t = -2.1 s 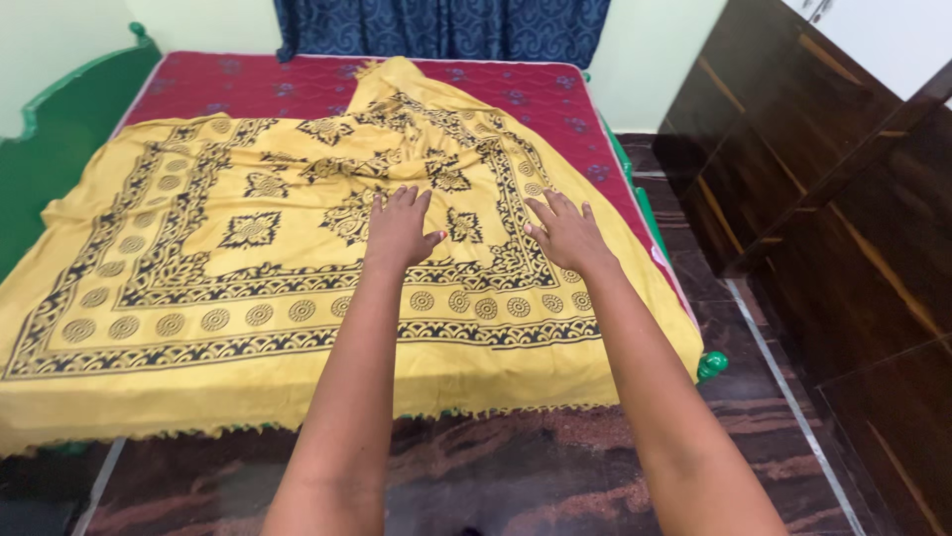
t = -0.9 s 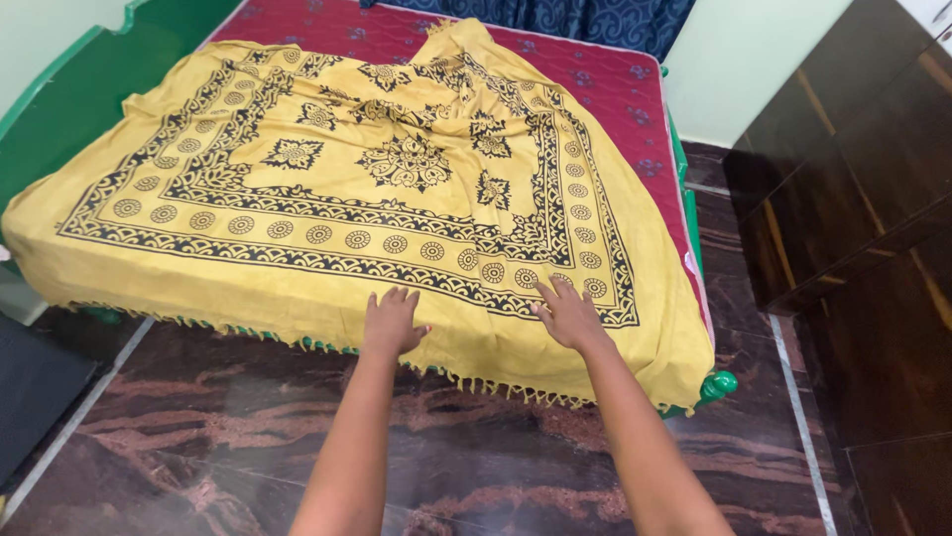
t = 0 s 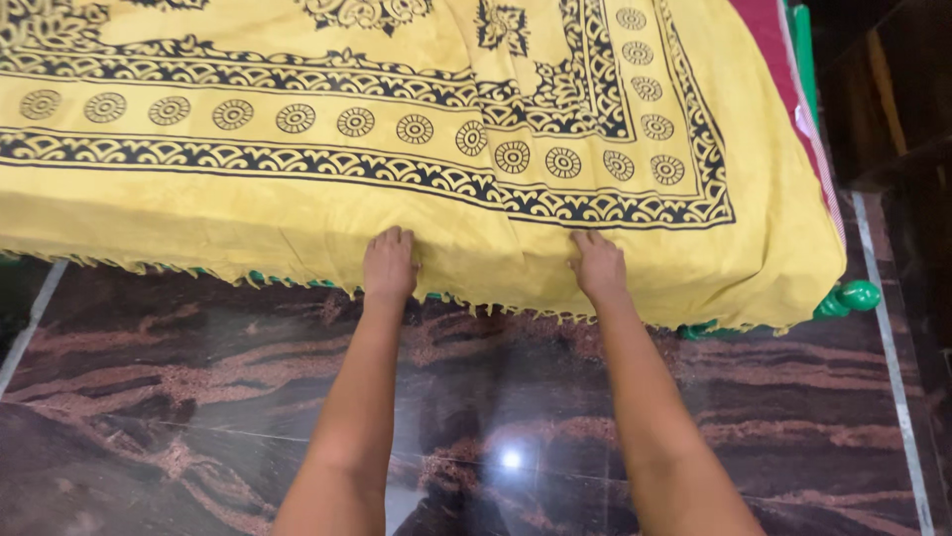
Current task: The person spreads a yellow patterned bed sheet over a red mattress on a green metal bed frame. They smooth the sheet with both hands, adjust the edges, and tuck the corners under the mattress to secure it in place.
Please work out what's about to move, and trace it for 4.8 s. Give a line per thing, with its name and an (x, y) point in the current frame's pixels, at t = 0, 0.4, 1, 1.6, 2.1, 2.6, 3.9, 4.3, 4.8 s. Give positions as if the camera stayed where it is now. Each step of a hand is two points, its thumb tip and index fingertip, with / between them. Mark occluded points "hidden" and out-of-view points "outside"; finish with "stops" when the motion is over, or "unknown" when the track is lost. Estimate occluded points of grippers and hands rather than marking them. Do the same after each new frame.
yellow patterned bed sheet: (394, 119) (426, 139) (448, 146) (510, 139) (540, 119) (524, 103) outside stops
left hand: (417, 267)/(407, 241) (406, 245)/(410, 244) (399, 315)/(403, 313) (567, 257)/(570, 193) (586, 266)/(578, 176) (592, 266)/(570, 178) (553, 300)/(571, 221) (555, 218)/(567, 135) (724, 21)/outside
right hand: (569, 264)/(573, 235) (580, 261)/(578, 238) (607, 329)/(602, 314) (722, 267)/(752, 236) (758, 232)/(764, 224) (821, 201)/(863, 186) (702, 327)/(716, 284) (801, 267)/(827, 218) outside

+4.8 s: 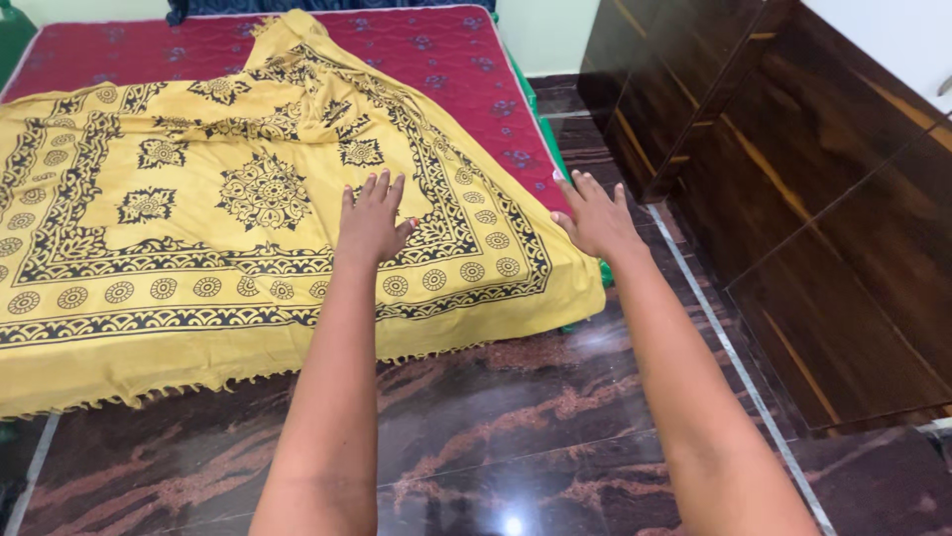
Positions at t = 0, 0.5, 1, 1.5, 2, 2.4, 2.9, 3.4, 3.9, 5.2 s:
left hand: (413, 221)/(398, 173) (499, 133)/(480, 84) (554, 89)/(535, 44) (561, 23)/outside outside outside outside outside (497, 6)/outside (541, 129)/(511, 126)
right hand: (554, 215)/(563, 177) (649, 130)/(654, 93) (673, 88)/(675, 54) (668, 19)/outside outside outside outside outside outside (546, 78)/(528, 70)

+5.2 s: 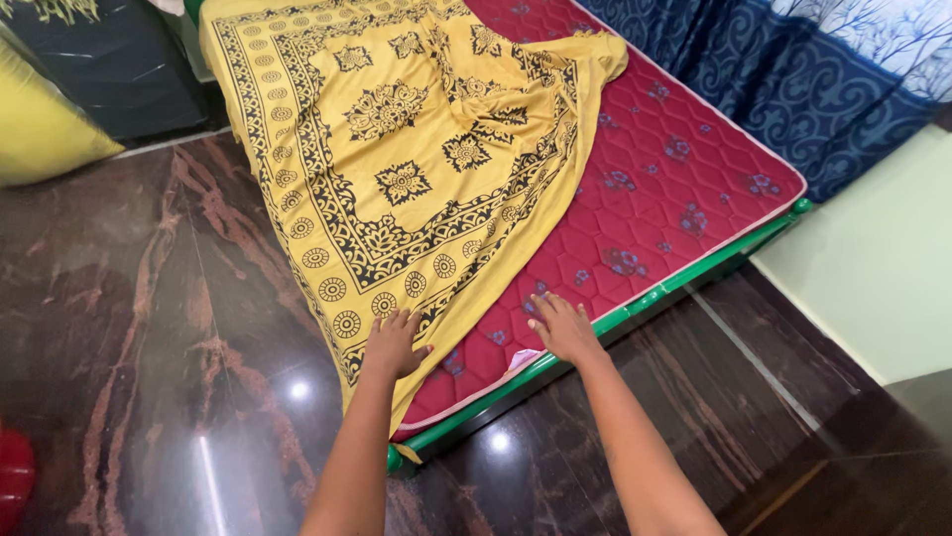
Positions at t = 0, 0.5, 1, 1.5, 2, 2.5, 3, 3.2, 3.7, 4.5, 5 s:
yellow patterned bed sheet: (394, 141) (394, 141) (394, 141) (411, 235) (417, 246) (427, 252) (421, 247) (420, 250) (412, 238) (422, 249) (431, 88)
left hand: (431, 349)/(416, 310) (453, 347)/(439, 315) (451, 319)/(438, 291) (454, 317)/(440, 286) (456, 321)/(441, 290) (456, 320)/(440, 289) (540, 382)/(536, 337) (544, 380)/(538, 338) (545, 376)/(538, 337) (505, 379)/(517, 362) (517, 425)/(532, 420)
right hand: (532, 324)/(536, 295) (527, 327)/(531, 304) (512, 327)/(520, 301) (520, 279)/(524, 283) (557, 268)/(544, 267) (574, 322)/(584, 322) (575, 326)/(585, 324) (576, 327)/(584, 324) (577, 320)/(591, 320) (597, 341)/(603, 345) (620, 389)/(630, 390)

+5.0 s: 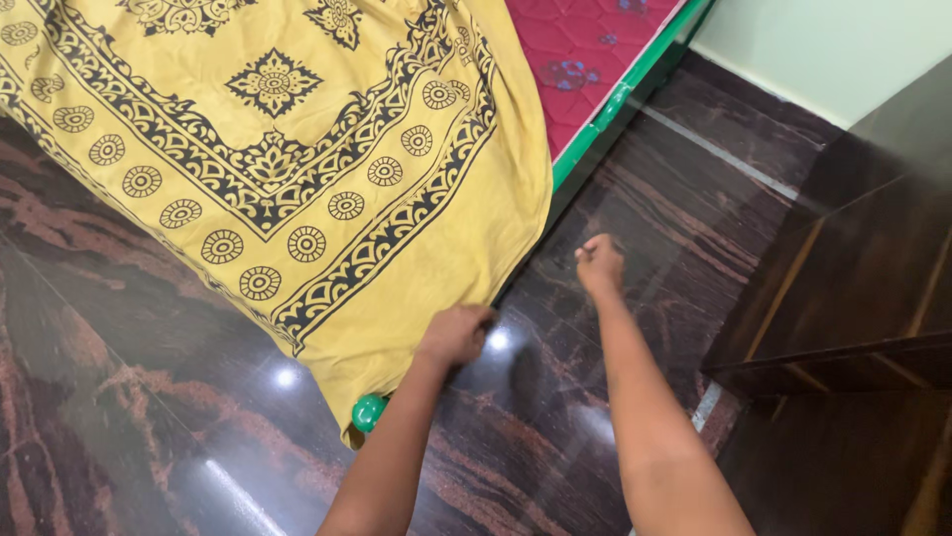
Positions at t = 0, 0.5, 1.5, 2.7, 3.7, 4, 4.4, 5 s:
left hand: (477, 331)/(492, 319) (441, 282)/(457, 252) outside outside outside outside outside outside
right hand: (580, 250)/(591, 247) (555, 263)/(562, 242) outside outside outside outside outside outside

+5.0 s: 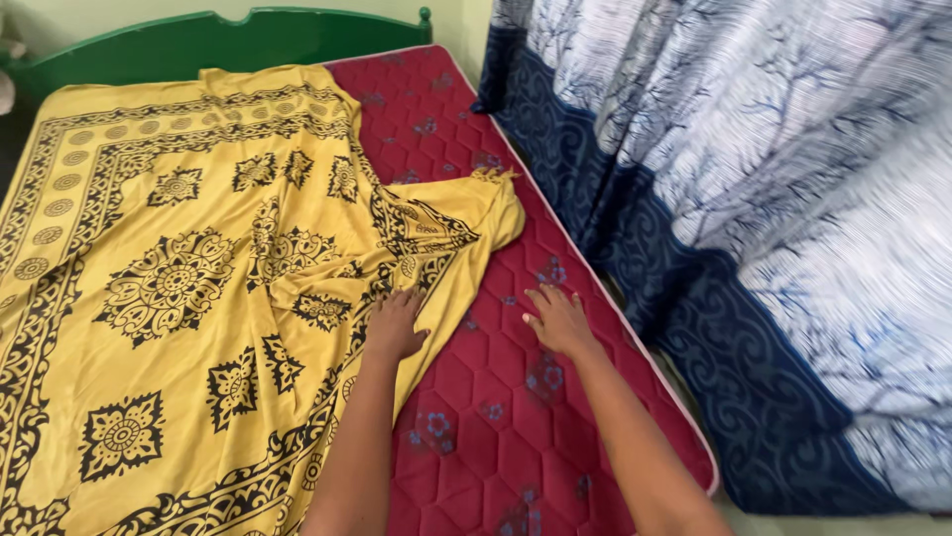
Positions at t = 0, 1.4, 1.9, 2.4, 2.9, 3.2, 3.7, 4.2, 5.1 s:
yellow patterned bed sheet: (186, 283) (271, 276) (274, 278) (299, 260) (301, 262) (302, 260) (314, 270) (354, 262) (347, 253)
left hand: (428, 334)/(422, 293) (434, 338)/(422, 308) (432, 338)/(421, 309) (463, 280)/(443, 259) (481, 289)/(471, 269) (468, 290)/(458, 266) (488, 282)/(492, 273) (462, 286)/(448, 246) (463, 284)/(444, 239)
right hand: (526, 319)/(531, 290) (475, 282)/(478, 264) (473, 269)/(472, 270) (476, 350)/(472, 348) (500, 264)/(506, 265) (491, 256)/(502, 255) (586, 271)/(586, 265) (536, 254)/(540, 236) (462, 214)/(464, 197)

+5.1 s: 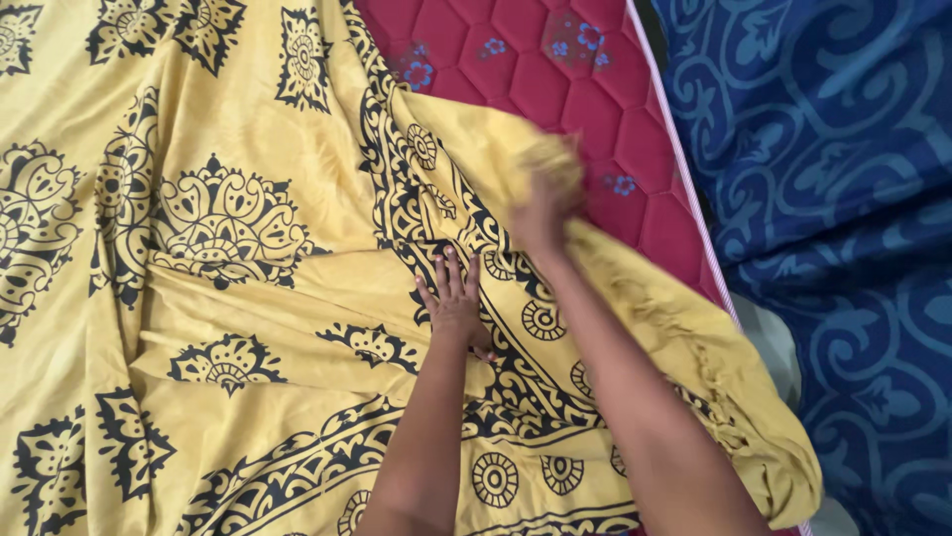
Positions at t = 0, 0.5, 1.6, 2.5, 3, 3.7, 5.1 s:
yellow patterned bed sheet: (268, 275) (231, 279) (287, 270) (316, 285) (364, 315) (413, 351) (447, 302)
left hand: (491, 360)/(470, 253) (490, 355)/(469, 262) (490, 353)/(469, 247) (491, 355)/(469, 245) (478, 370)/(462, 277) (751, 394)/(776, 368) (608, 430)/(627, 375)
right hand: (516, 198)/(528, 164) (452, 175)/(473, 151) (553, 170)/(581, 115) (611, 155)/(629, 128) (669, 370)/(699, 346) (783, 474)/(854, 417) (737, 452)/(780, 431)

